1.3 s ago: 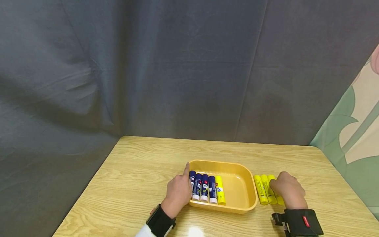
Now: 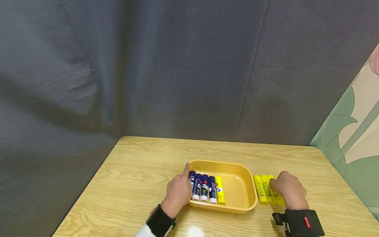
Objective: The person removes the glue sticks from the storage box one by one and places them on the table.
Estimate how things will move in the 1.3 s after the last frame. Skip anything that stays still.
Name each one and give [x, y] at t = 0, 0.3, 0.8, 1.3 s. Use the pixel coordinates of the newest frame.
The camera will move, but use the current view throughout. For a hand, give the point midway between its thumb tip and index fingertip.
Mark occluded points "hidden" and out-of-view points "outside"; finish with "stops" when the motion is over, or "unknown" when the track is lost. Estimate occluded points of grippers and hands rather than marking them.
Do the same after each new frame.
right hand: [279, 186] [279, 185] [277, 171] [260, 168]

